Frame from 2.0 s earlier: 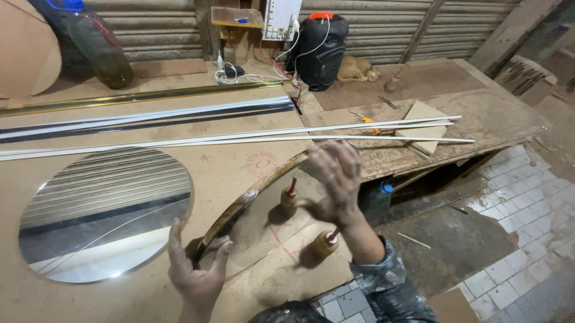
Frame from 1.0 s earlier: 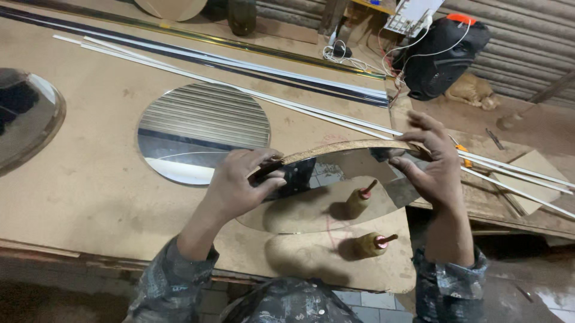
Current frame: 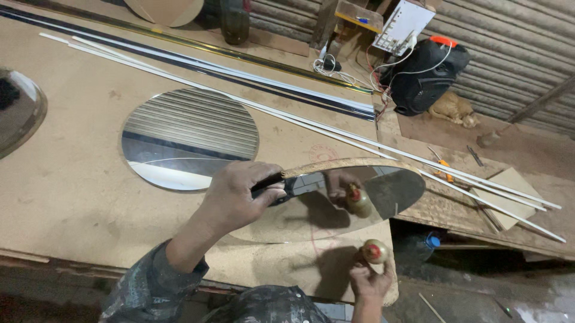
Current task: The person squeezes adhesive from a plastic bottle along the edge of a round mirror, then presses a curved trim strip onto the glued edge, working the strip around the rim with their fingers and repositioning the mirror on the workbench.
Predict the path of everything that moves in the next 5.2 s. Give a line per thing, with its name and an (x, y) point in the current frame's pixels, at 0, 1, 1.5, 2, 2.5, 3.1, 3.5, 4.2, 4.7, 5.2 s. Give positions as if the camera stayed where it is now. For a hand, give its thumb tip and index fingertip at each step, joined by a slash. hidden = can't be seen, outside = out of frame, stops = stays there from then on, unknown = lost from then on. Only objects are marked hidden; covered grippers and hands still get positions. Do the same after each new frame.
round mirror: (325, 203) (316, 198) (326, 208) (319, 215) (316, 211) (329, 198) (326, 197) (332, 184) (341, 179) (350, 174)
glue bottle with red nozzle: (374, 254) (388, 138) (490, 158) (486, 185) (396, 246) (366, 253) (375, 244) hidden hidden hidden
left hand: (284, 194)/(279, 172) (292, 194)/(288, 175) (271, 207)/(266, 188) (255, 210)/(250, 189) (262, 206)/(253, 191) (292, 193)/(287, 172) (293, 189)/(290, 170) (293, 193)/(292, 172) (300, 193)/(296, 178) (302, 195)/(299, 173)
right hand: (391, 253)/(372, 245) (424, 159)/(439, 130) (497, 177)/(494, 152) (488, 195)/(478, 175) (407, 245)/(388, 235) (375, 255)/(360, 242) (384, 250)/(365, 231) (292, 242)/(309, 207) (289, 242)/(317, 206) (288, 233)/(327, 205)

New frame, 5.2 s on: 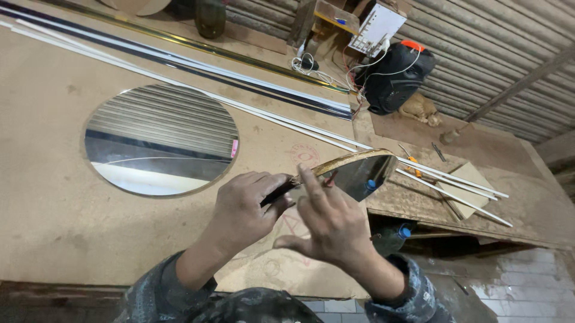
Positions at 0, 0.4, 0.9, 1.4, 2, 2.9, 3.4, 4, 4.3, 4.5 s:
round mirror: (340, 179) (315, 193) (309, 199) (308, 203) (288, 219) (258, 225) (240, 225) (261, 210) (253, 205) (261, 208)
left hand: (291, 203)/(288, 180) (291, 206)/(288, 184) (283, 213)/(278, 190) (269, 224)/(263, 200) (239, 225)/(233, 205) (181, 234)/(176, 219) (128, 256)/(117, 243) (206, 206)/(193, 180) (194, 203)/(178, 180) (198, 204)/(183, 183)
right hand: (279, 244)/(317, 212) (303, 224)/(344, 203) (333, 199)/(367, 182) (359, 210)/(381, 198) (344, 224)/(363, 215) (358, 225)/(365, 221) (334, 209)/(338, 195) (364, 197)/(391, 169) (383, 260)/(358, 262) (366, 259)/(322, 252)

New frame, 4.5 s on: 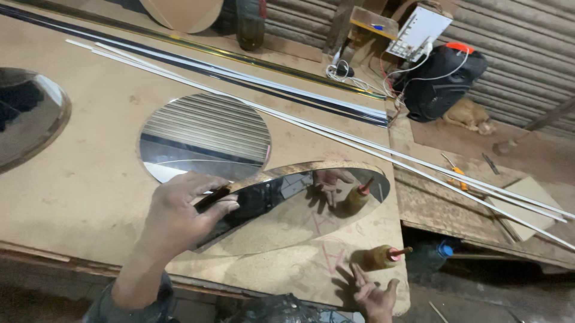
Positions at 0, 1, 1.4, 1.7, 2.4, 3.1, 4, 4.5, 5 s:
round mirror: (292, 211) (302, 218) (296, 217) (297, 213) (290, 217) (288, 219) (306, 214) (305, 217) (298, 220)
glue bottle with red nozzle: (379, 257) (424, 149) (417, 140) (469, 153) (439, 200) (382, 252) (391, 248) stops
left hand: (235, 204)/(223, 184) (265, 203)/(259, 187) (260, 202)/(254, 187) (248, 207)/(241, 187) (220, 213)/(212, 193) (220, 209)/(212, 190) (278, 205)/(272, 185) (282, 206)/(279, 191) (284, 210)/(280, 192)
right hand: (401, 273)/(354, 261) (399, 193)/(418, 141) (399, 173)/(423, 129) (462, 178)/(471, 143) (457, 209)/(445, 190) (401, 250)/(380, 241) (301, 281)/(314, 231) (276, 258)/(311, 220) (274, 257)/(309, 220)

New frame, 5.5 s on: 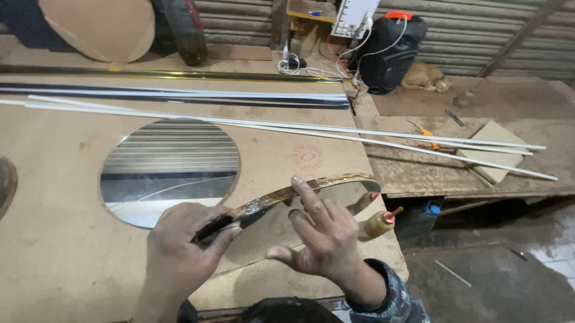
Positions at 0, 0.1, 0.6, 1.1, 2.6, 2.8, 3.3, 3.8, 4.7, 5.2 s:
round mirror: (279, 224) (277, 224) (259, 227) (249, 232) (246, 226) (233, 235) (223, 237) (287, 224) (282, 218) (288, 213)
glue bottle with red nozzle: (376, 225) (376, 225) (376, 225) (376, 225) (376, 226) (372, 229) (371, 217) (420, 152) (376, 145) (436, 151)
left hand: (237, 232)/(224, 213) (228, 235)/(214, 216) (188, 246)/(173, 228) (179, 253)/(165, 236) (151, 253)/(140, 231) (130, 262)/(118, 242) (118, 266)/(104, 245) (242, 227)/(227, 208) (254, 217)/(236, 207) (242, 218)/(223, 205)
right hand: (283, 245)/(310, 217) (305, 228)/(328, 213) (299, 225)/(312, 213) (272, 234)/(293, 222) (396, 224)/(373, 221) (386, 239)/(344, 232) (385, 215)/(372, 207) (437, 173)/(427, 146) (371, 176)/(393, 130) (429, 171)/(430, 144)

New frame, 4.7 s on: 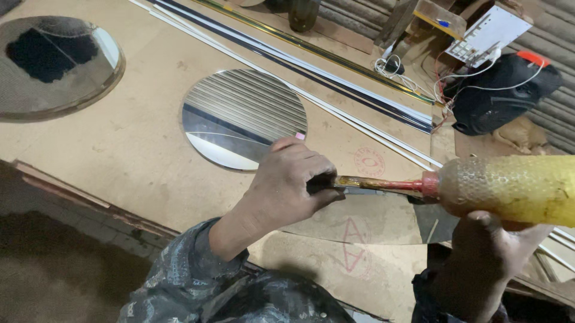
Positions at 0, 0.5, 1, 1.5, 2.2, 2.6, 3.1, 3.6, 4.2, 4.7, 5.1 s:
round mirror: (368, 214) (369, 211) (355, 204) (358, 204) (357, 203) (351, 200) (356, 198) (361, 199) (365, 197) (366, 203) (353, 206)
glue bottle with red nozzle: (508, 188) (559, 222) (511, 235) (509, 220) (491, 257) (392, 243) (406, 242) stops
left hand: (338, 200)/(328, 183) (325, 195)/(313, 176) (301, 189)/(290, 172) (302, 184)/(293, 165) (317, 186)/(305, 164) (309, 184)/(294, 163) (319, 186)/(304, 165) (337, 190)/(323, 172) (349, 190)/(336, 176) (330, 193)/(316, 175) (314, 200)/(306, 179)
right hand: (491, 217)/(528, 180) (543, 239)/(547, 212) (512, 245)/(514, 226) (508, 231)/(512, 210) (499, 259)/(485, 241) (411, 247)/(391, 233) (427, 262)/(420, 216) (429, 220)/(429, 195) (345, 241)/(373, 197) (435, 192)/(435, 200) (329, 215)/(362, 221)

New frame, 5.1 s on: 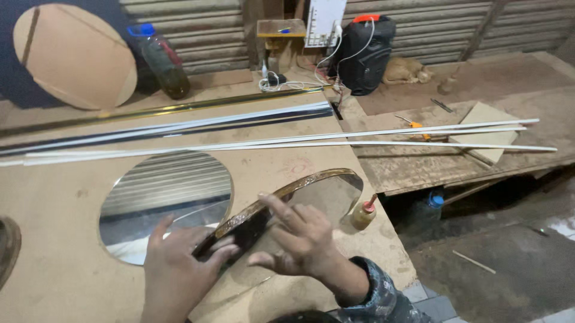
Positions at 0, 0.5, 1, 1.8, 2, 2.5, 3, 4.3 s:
round mirror: (274, 229) (278, 229) (269, 231) (278, 228) (265, 232) (181, 225) outside outside
left hand: (236, 248)/(219, 234) (234, 253)/(214, 237) (241, 243)/(221, 230) (189, 272)/(173, 252) (158, 283)/(141, 269) (59, 300)/(50, 312) outside outside
right hand: (249, 255)/(287, 237) (295, 213)/(318, 219) (306, 203)/(323, 202) (333, 227)/(335, 221) (320, 239)/(320, 229) (276, 217)/(278, 215) (78, 230)/(90, 230) (83, 249)/(102, 230)

